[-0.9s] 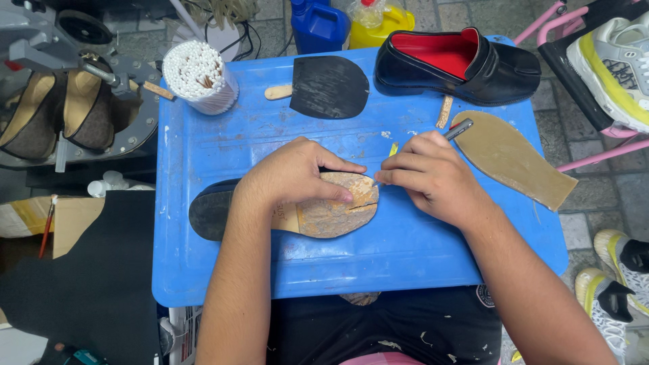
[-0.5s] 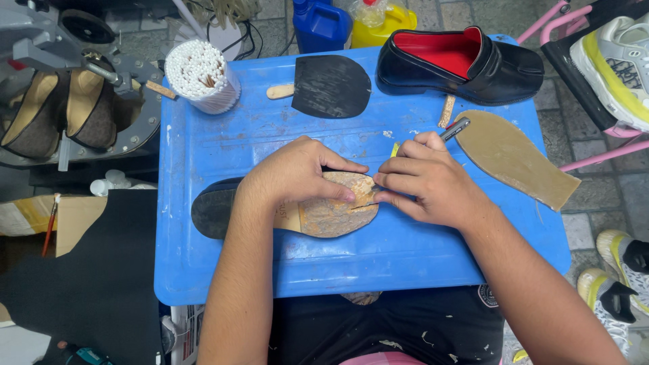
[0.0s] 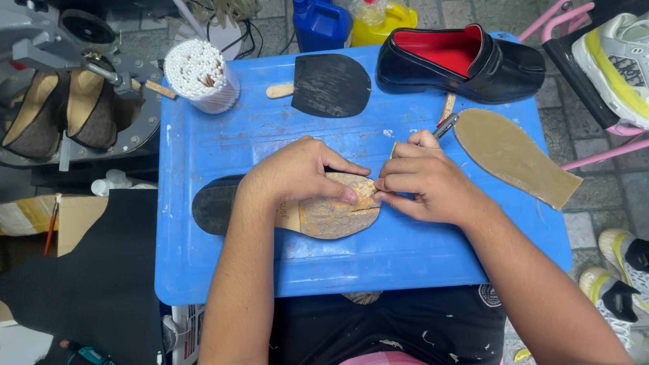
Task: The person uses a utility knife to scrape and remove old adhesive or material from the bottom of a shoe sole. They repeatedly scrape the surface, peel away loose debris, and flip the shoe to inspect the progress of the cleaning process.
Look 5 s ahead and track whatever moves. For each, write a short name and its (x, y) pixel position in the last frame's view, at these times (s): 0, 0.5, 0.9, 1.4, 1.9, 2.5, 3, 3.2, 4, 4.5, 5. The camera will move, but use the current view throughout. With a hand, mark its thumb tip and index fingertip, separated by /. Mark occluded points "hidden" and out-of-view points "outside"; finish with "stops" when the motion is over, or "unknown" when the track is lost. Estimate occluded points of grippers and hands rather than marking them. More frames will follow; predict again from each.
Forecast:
black loafer with worn tan sole: (288, 208) (288, 206) (288, 208) (286, 201) (288, 196) (290, 196) (292, 196) (290, 195) (315, 208) (332, 176) (319, 109)
red and silver utility knife: (429, 142) (442, 144) (437, 143) (407, 168) hidden hidden hidden hidden (438, 170) stops
clear tub of cotton swabs: (202, 77) (202, 77) (202, 77) (202, 77) (202, 77) (202, 77) (202, 77) (202, 77) (202, 77) (202, 77) (199, 102)
left hand: (355, 205)/(365, 174) (354, 203)/(364, 171) (354, 204)/(364, 173) (344, 162)/(345, 143) (334, 135)/(335, 127) (337, 137)/(336, 128) (339, 138)/(338, 128) (340, 139)/(339, 129) (403, 199)/(380, 176) (266, 97)/(254, 96) (234, 114)/(141, 66)
right hand: (378, 201)/(385, 194) (392, 191)/(395, 179) (387, 192)/(383, 179) (388, 161)/(397, 154) (355, 163)/(361, 135) (361, 155)/(358, 138) (369, 153)/(361, 142) (377, 154)/(371, 138) (415, 172)/(370, 176) (375, 203)/(350, 142) (356, 133)/(345, 81)

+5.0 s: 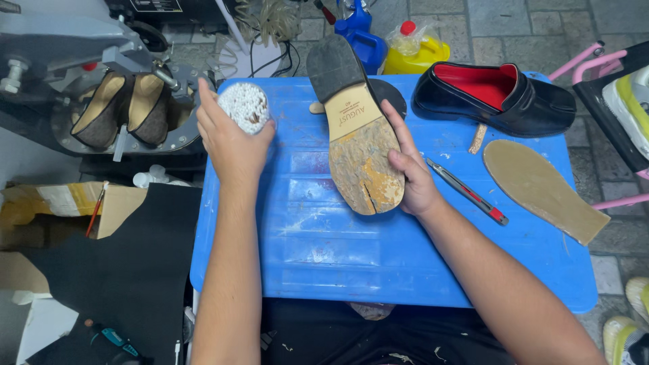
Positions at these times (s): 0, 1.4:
black loafer with worn tan sole: (357, 127) (344, 137)
left hand: (273, 124)/(198, 77) (380, 213)/(376, 206)
right hand: (391, 151)/(382, 102) (362, 158)/(369, 128)

